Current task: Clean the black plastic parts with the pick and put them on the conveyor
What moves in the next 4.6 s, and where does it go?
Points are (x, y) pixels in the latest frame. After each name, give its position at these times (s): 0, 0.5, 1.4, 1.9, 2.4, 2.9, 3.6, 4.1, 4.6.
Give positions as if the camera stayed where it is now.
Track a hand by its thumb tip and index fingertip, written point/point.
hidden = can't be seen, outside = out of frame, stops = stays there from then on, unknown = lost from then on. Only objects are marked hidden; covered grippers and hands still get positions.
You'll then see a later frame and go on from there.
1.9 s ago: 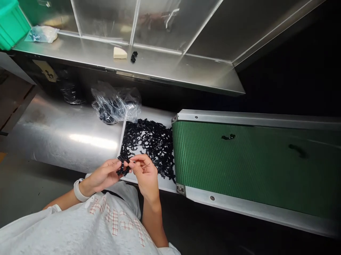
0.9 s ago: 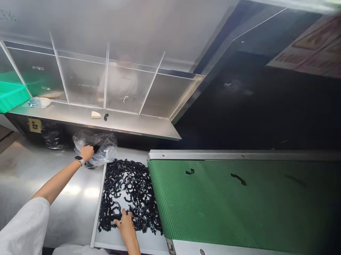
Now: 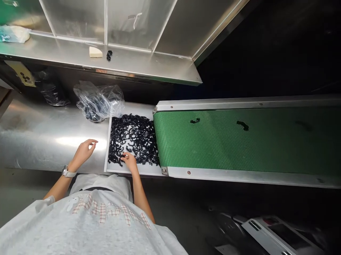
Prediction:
thin metal pick: hidden hidden (130, 156) (118, 160) (110, 165) (130, 164) (106, 191) stops
bunch of curved black plastic parts: (124, 157) (124, 153) (107, 158) (103, 164) (94, 168) (92, 168) (94, 180) stops
left hand: (95, 144)/(98, 143) (105, 154)/(106, 154) (105, 157)/(109, 160) (98, 174)/(103, 176) (89, 175)/(95, 177) (84, 171)/(89, 177) (87, 187)/(93, 192) (89, 187)/(94, 193) (93, 186)/(97, 192)
right hand: (120, 156)/(122, 154) (123, 151)/(124, 149) (124, 156)/(133, 144) (112, 158)/(117, 162) (103, 165)/(108, 170) (132, 164)/(124, 163) (104, 190)/(96, 186) (104, 190)/(94, 187) (99, 186)/(96, 186)

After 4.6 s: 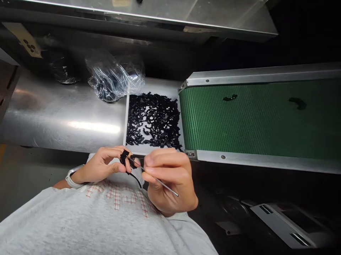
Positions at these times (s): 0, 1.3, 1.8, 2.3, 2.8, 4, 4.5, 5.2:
thin metal pick: (155, 177) (154, 176) (156, 171) (156, 171) (159, 171) (177, 177) (172, 181) (166, 178)
left hand: (129, 169)/(129, 176) (132, 168)/(132, 176) (133, 167)/(133, 174) (132, 166)/(132, 173) (135, 168)/(134, 174) (123, 160)/(121, 172) (123, 163)/(118, 172) (123, 162)/(124, 171)
right hand: (144, 171)/(140, 171) (142, 170)/(140, 168) (152, 164)/(141, 167) (152, 164)/(141, 166) (147, 164)/(147, 167) (161, 171)/(166, 173) (151, 170)/(157, 175) (149, 169)/(148, 171)

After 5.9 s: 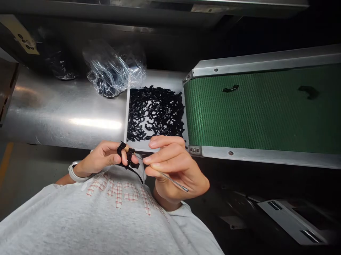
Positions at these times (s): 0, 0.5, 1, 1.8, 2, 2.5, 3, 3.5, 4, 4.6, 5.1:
thin metal pick: (163, 174) (164, 168) (164, 173) (162, 172) (162, 169) (165, 172) (186, 158) (146, 141) (145, 138) (147, 139) (146, 141)
left hand: (120, 158)/(124, 168) (120, 158)/(124, 167) (120, 158)/(123, 169) (122, 157)/(126, 166) (121, 155)/(126, 164) (127, 155)/(129, 163) (120, 146)/(122, 158) (120, 157)/(121, 169) (122, 164)/(124, 175) (119, 162)/(120, 176) (126, 166)/(124, 175)
right hand: (144, 170)/(147, 167) (156, 161)/(145, 164) (141, 164)/(142, 169) (149, 164)/(143, 166) (155, 164)/(141, 163) (157, 166)/(145, 163) (181, 160)/(171, 164) (129, 153)/(136, 155) (131, 148)/(135, 149) (134, 151)/(135, 149) (129, 158)/(130, 142)

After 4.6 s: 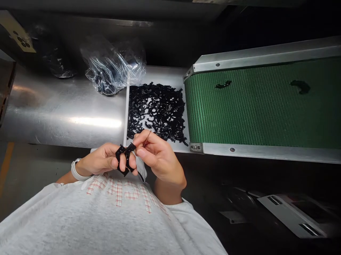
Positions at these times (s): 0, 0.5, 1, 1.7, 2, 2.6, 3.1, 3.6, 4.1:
thin metal pick: (147, 137) (146, 139) (141, 143) (147, 140) (148, 140) (144, 138) (145, 141) (142, 146) (145, 147)
bunch of curved black plastic parts: (126, 158) (130, 158) (130, 158) (128, 158) (128, 157) (129, 159) (131, 162) (132, 167) (132, 165)
left hand: (118, 162)/(120, 175) (125, 165)/(125, 174) (125, 165)/(126, 174) (123, 163)/(121, 173) (122, 162)/(121, 173) (126, 159)/(125, 173) (126, 164)/(130, 180) (127, 170)/(128, 183) (127, 168)/(128, 183)
right hand: (134, 150)/(135, 147) (128, 157)/(129, 140) (125, 154)/(129, 154) (136, 151)/(138, 151) (135, 149)/(137, 150) (127, 149)/(126, 146) (128, 164)/(129, 151) (129, 158)/(134, 161) (131, 159)/(135, 158)

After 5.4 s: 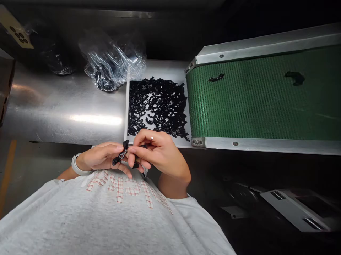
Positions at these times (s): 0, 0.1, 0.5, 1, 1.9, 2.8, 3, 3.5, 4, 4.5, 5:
thin metal pick: (150, 142) (149, 142) (152, 143) (148, 141) (149, 138) (149, 135) (149, 135) (150, 133) (149, 133) (147, 133) (145, 133)
bunch of curved black plastic parts: (127, 155) (128, 155) (126, 152) (126, 151) (127, 150) (127, 148) (127, 148) (127, 148) (127, 147) (125, 147) (124, 145)
left hand: (125, 145)/(127, 167) (126, 146)/(126, 166) (125, 143)/(124, 164) (124, 142)/(125, 164) (126, 141)/(129, 164) (126, 140)/(123, 163) (127, 140)/(124, 163) (127, 140)/(126, 164) (127, 139)/(127, 162) (124, 138)/(126, 158) (124, 138)/(128, 157)
right hand: (123, 151)/(137, 152) (122, 153)/(135, 152) (135, 152)/(134, 149) (128, 149)/(134, 150) (136, 143)/(137, 149) (135, 140)/(135, 144) (135, 140)/(136, 145) (136, 137)/(137, 143) (135, 138)/(134, 143) (132, 139)/(135, 143) (130, 137)/(133, 142)

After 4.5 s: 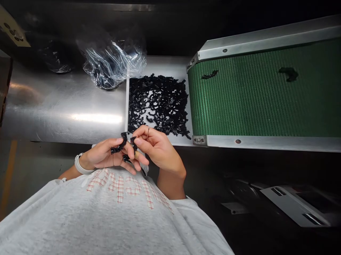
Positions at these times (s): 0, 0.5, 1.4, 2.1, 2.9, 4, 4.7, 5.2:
left hand: (124, 138)/(126, 158) (124, 138)/(129, 157) (122, 137)/(129, 153) (120, 136)/(125, 152) (120, 139)/(126, 157) (122, 142)/(123, 162) (120, 140)/(122, 161) (119, 138)/(118, 161)
right hand: (132, 139)/(135, 142) (130, 137)/(133, 141) (129, 136)/(132, 141) (132, 137)/(131, 142) (134, 144)/(134, 144) (133, 153)/(132, 146) (136, 148)/(132, 145) (135, 150)/(130, 144)

